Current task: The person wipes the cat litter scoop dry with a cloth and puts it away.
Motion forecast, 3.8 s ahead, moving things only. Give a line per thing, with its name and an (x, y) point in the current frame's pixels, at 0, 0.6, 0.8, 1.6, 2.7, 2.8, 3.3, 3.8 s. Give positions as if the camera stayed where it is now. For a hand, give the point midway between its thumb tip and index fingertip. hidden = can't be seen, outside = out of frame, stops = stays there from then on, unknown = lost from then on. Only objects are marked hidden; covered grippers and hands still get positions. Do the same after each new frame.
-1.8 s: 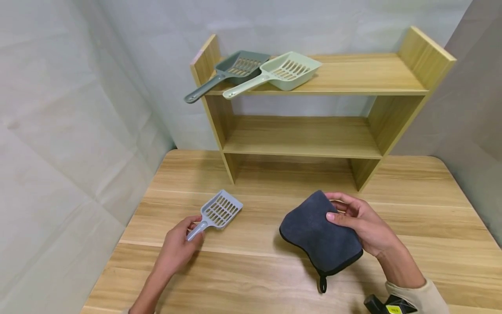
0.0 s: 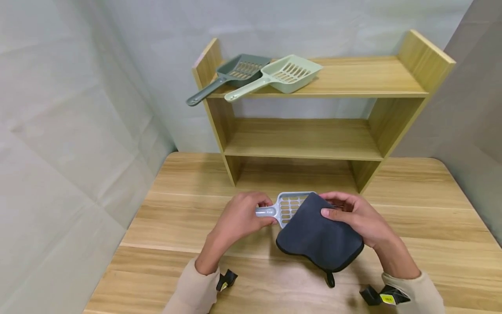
left hand: (266, 218) (270, 216) (271, 216) (278, 220) (272, 218) (275, 219) (281, 222) (275, 218)
right hand: (311, 206) (308, 202) (308, 202) (293, 208) (309, 202) (306, 203) (296, 208) (308, 203)

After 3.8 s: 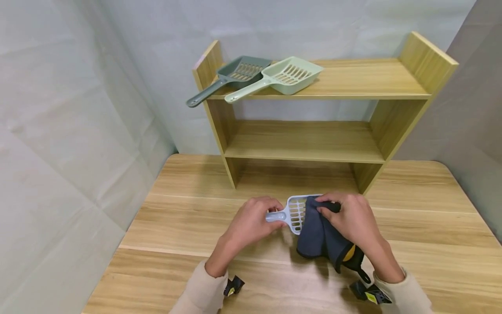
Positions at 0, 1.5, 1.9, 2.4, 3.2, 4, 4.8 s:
light blue litter scoop: (295, 214) (293, 214) (293, 210) (288, 215) (286, 204) (291, 205) (299, 199)
dark gray cloth: (323, 235) (320, 238) (321, 235) (313, 242) (329, 227) (334, 222) (319, 233)
left hand: (275, 221) (272, 220) (269, 217) (276, 221) (261, 212) (263, 210) (271, 208)
right hand: (309, 206) (305, 211) (307, 208) (294, 215) (319, 200) (323, 189) (316, 192)

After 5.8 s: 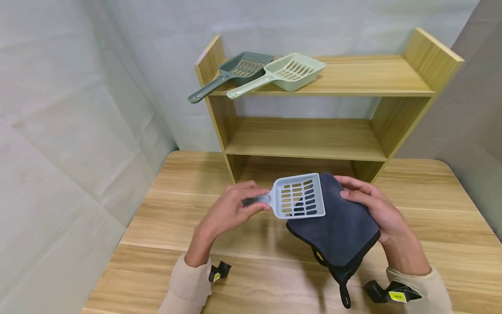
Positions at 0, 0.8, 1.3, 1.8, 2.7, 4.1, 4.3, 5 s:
light blue litter scoop: (292, 197) (299, 198) (290, 195) (296, 195) (294, 191) (291, 219) (294, 225) (291, 227)
dark gray cloth: (336, 226) (322, 239) (333, 227) (320, 239) (316, 240) (336, 217) (337, 222) (338, 227)
left hand: (263, 203) (270, 205) (261, 201) (267, 203) (265, 200) (261, 220) stops
right hand: (327, 188) (316, 194) (323, 190) (313, 195) (308, 199) (321, 190) (317, 195) (317, 200)

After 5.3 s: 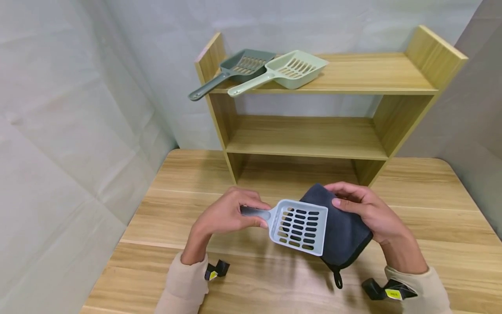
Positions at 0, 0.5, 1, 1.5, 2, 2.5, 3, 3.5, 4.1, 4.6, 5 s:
light blue litter scoop: (292, 225) (300, 230) (291, 224) (298, 228) (285, 216) (278, 199) (275, 182) (286, 176) (283, 176) (277, 179) (285, 178)
dark gray cloth: (340, 228) (340, 233) (340, 227) (339, 232) (338, 227) (330, 229) (319, 230) (298, 225) (302, 226) (303, 223) (293, 230)
left hand: (262, 222) (269, 226) (261, 221) (267, 224) (257, 216) (250, 203) (249, 191) (259, 187) (255, 187) (250, 188) (258, 188)
right hand: (320, 198) (312, 201) (321, 197) (314, 199) (322, 195) (317, 198) (315, 199) (303, 201) (305, 199) (309, 198) (298, 205)

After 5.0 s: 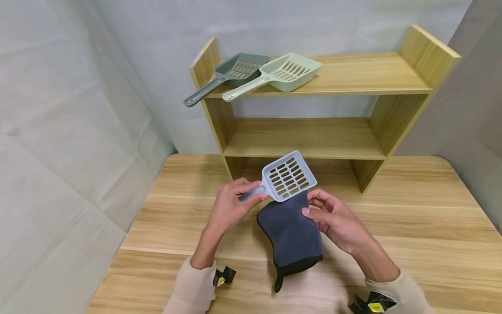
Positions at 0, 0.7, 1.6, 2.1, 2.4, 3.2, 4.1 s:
light blue litter scoop: (283, 180) (276, 178) (283, 178) (279, 178) (278, 178) (285, 179) (312, 144)
dark gray cloth: (292, 232) (301, 220) (291, 231) (303, 220) (301, 220) (298, 248) (311, 250)
left hand: (256, 191) (250, 189) (256, 190) (252, 190) (253, 189) (257, 192) (273, 160)
right hand: (297, 207) (308, 196) (294, 206) (309, 196) (308, 196) (286, 218) (304, 220)

